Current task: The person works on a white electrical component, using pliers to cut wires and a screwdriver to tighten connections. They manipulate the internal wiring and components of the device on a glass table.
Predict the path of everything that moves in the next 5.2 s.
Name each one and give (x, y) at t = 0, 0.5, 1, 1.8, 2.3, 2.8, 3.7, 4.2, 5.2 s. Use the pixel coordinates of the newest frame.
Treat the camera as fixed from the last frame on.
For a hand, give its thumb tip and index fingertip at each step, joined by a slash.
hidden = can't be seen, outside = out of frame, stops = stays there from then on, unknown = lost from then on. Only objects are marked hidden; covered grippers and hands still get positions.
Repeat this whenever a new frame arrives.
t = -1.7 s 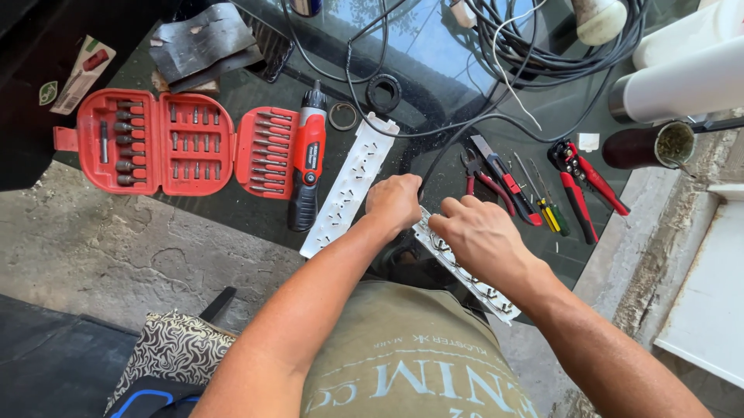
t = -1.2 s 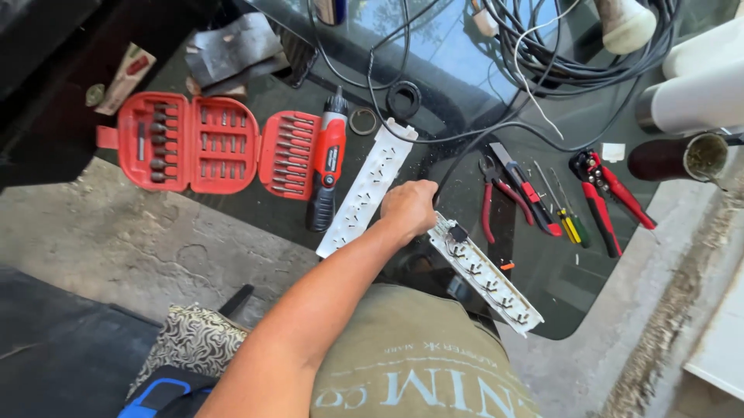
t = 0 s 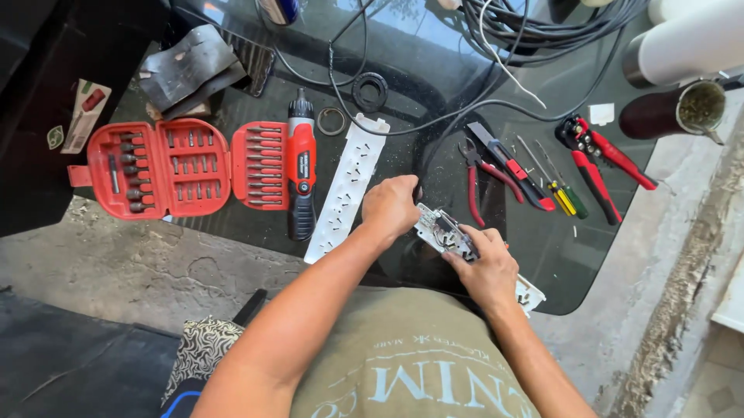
white power strip base with metal contacts: (465, 251) (461, 245) (461, 246) (461, 248) (459, 249) (461, 248) (464, 268) stops
black power cable: (456, 122) (473, 124) (463, 113) (465, 119) (463, 126) (466, 127) (457, 128) stops
clear blue screwdriver with red cap: (456, 232) (455, 232) (453, 229) (452, 232) (452, 234) (454, 233) (443, 230) (439, 228) (432, 221)
right hand: (446, 257)/(461, 227) (445, 257)/(459, 225) (445, 256)/(460, 225) (445, 257)/(460, 227) (445, 257)/(459, 225) (445, 256)/(459, 226) (455, 246)/(464, 239) (449, 244)/(457, 238) (445, 238)/(451, 241)

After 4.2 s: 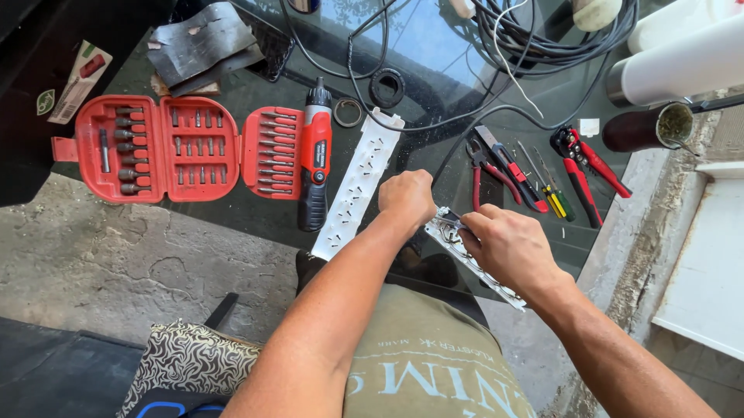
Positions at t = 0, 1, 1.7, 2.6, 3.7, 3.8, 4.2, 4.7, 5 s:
right hand: (463, 237)/(471, 231) (459, 231)/(465, 234) (461, 224)/(463, 221) (460, 225)/(463, 229) (453, 220)/(452, 216) (455, 219)/(453, 216) (454, 220)/(456, 225) (454, 224)/(454, 226) (449, 216)/(456, 221)

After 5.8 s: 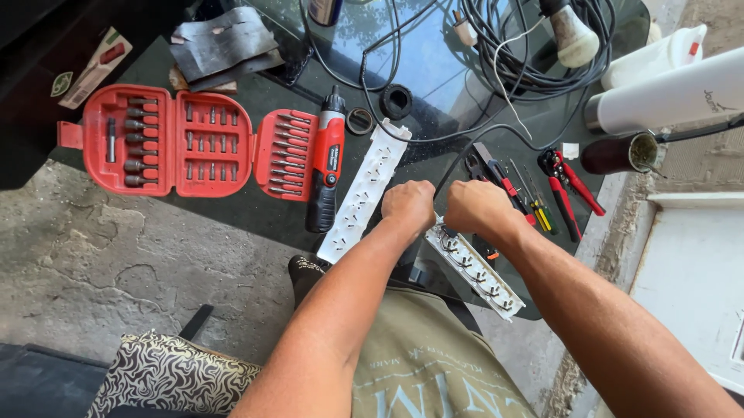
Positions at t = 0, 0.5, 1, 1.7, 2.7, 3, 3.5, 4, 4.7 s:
white power strip base with metal contacts: (474, 269) (518, 258) (528, 236) stops
black power cable: (472, 142) (468, 137) (467, 130) (460, 138) (460, 138) (460, 138) (460, 138) (454, 146) (455, 146)
clear blue screwdriver with red cap: hidden (520, 225) (518, 240) stops
small orange cable clamp: (493, 255) (493, 255) (493, 255) (506, 249) (445, 249) (438, 242) (435, 236) (428, 216) (428, 218)
left hand: (422, 206)/(423, 206) (421, 206)/(423, 206) (430, 212)/(428, 186) (421, 272)/(418, 259) (446, 253)/(439, 244) (440, 247)/(433, 239) (438, 244)/(430, 231) (426, 229)/(423, 216) (431, 223)/(428, 216)
right hand: (448, 214)/(458, 217) (517, 235)/(520, 222) (512, 247)/(524, 239) (513, 252)/(512, 249) (462, 252)/(460, 242) (453, 246)/(450, 237) (449, 235)/(445, 226) (437, 218)/(435, 210) (435, 219)/(434, 211)

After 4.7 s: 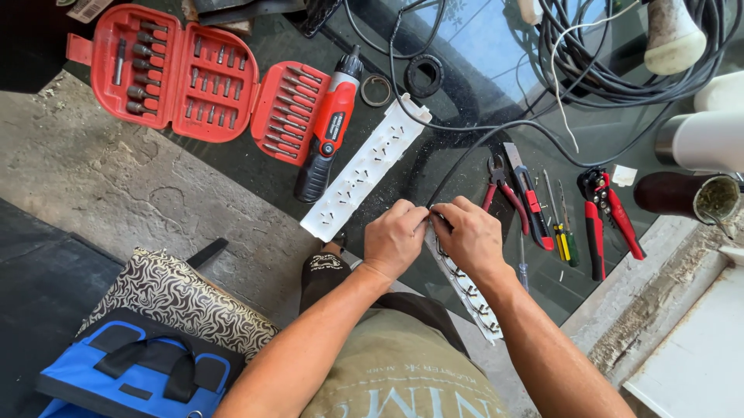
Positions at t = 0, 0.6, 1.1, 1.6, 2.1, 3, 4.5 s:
black power cable: (477, 144) (482, 141) (490, 137) stops
small orange cable clamp: (428, 216) (429, 218) (428, 212) (426, 211) (426, 210) (426, 211) (418, 234)
left hand: (427, 223)/(426, 214) (425, 222)/(424, 218) (424, 220)/(424, 215) (423, 217)/(422, 211) (425, 219)/(424, 212) (425, 221)/(422, 216) (410, 238)/(421, 216)
right hand: (433, 219)/(435, 211) (558, 236)/(568, 225) (555, 248)/(570, 236) (555, 260)/(567, 253) (549, 282)/(562, 275) (542, 275)/(550, 269) (425, 241)/(428, 233)

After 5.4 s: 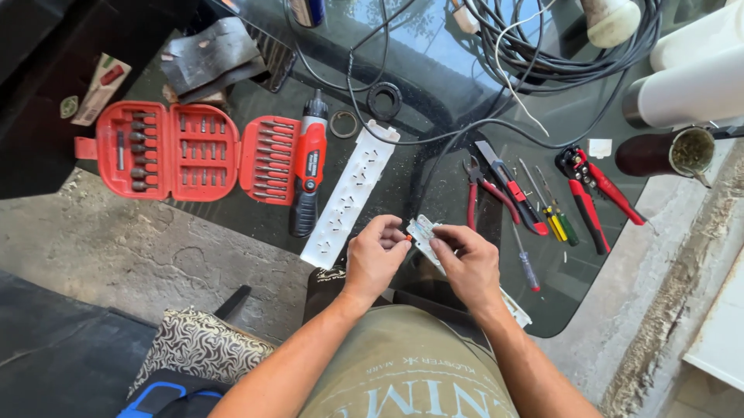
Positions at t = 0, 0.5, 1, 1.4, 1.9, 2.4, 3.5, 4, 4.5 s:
white power strip base with metal contacts: (448, 255) (464, 281) stops
yellow and black screwdriver: (548, 211) (548, 211) (548, 211) (548, 211) (548, 211) (546, 211) (512, 221) (441, 223) (426, 212)
small orange cable clamp: (409, 238) (422, 234) (415, 225) (416, 225) (420, 222) (419, 223) (417, 225) (417, 225) hidden
left hand: (406, 244)/(401, 224) (420, 246)/(415, 221) (410, 238)/(408, 219) (416, 236)/(412, 223) (414, 231)/(413, 229) (413, 231)/(413, 227) (411, 234)/(411, 229) (410, 234)/(410, 231) (411, 248)/(405, 220)
right hand: (433, 242)/(433, 231) (428, 233)/(427, 227) (422, 223)/(422, 219) (422, 223)/(423, 219) (443, 221)/(448, 216) (548, 228)/(557, 216) (515, 243)/(522, 221) (438, 232)/(442, 223) (416, 226)/(427, 217)

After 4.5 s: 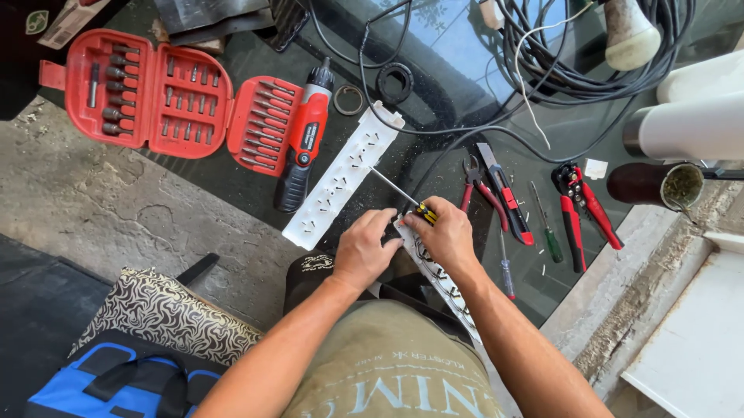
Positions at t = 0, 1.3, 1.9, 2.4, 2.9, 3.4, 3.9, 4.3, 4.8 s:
yellow and black screwdriver: (418, 207) (411, 203) (406, 196) (406, 196) (405, 193) (448, 223) (417, 243) (413, 243) (398, 253)
left hand: (398, 241)/(396, 211) (390, 277)/(402, 227) (408, 278)/(401, 227) (413, 281)/(400, 228) (412, 262)/(402, 224) (409, 265)/(401, 224) (409, 260)/(404, 221) stops
right hand: (406, 219)/(418, 212) (402, 221)/(414, 216) (403, 218)/(413, 210) (405, 218)/(412, 210) (406, 215)/(416, 207) (453, 238)/(449, 219) (437, 246)/(431, 248) (435, 243)/(434, 246) (418, 248)/(421, 255)

